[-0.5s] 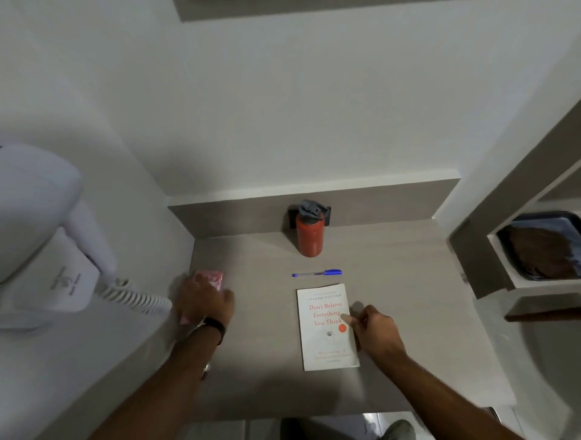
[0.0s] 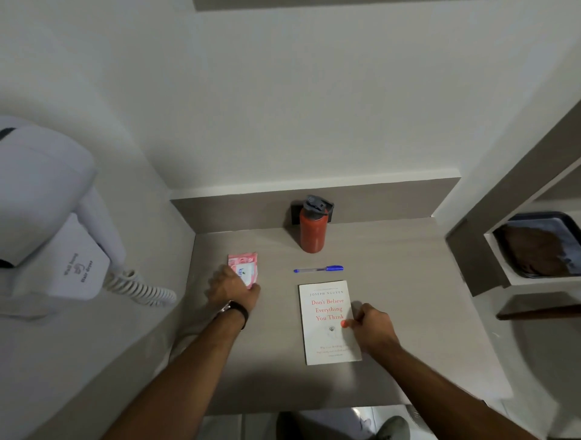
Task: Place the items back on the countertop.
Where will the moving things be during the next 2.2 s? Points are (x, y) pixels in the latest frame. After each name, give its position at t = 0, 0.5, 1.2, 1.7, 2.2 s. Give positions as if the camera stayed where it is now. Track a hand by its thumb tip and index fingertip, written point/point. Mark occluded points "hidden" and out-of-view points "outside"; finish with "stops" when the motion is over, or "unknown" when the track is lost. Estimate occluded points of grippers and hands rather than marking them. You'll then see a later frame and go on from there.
round shiny metal ashtray: hidden (199, 349) (283, 319) (415, 246) (421, 233)
left hand: (258, 286)/(228, 273) (219, 341)/(192, 336) (302, 347)/(293, 302) (427, 265)/(410, 232) (434, 247)/(412, 217)
right hand: (345, 323)/(354, 322) (349, 318)/(355, 321) (355, 312)/(368, 317) (402, 322)/(410, 320) (409, 322)/(405, 317)

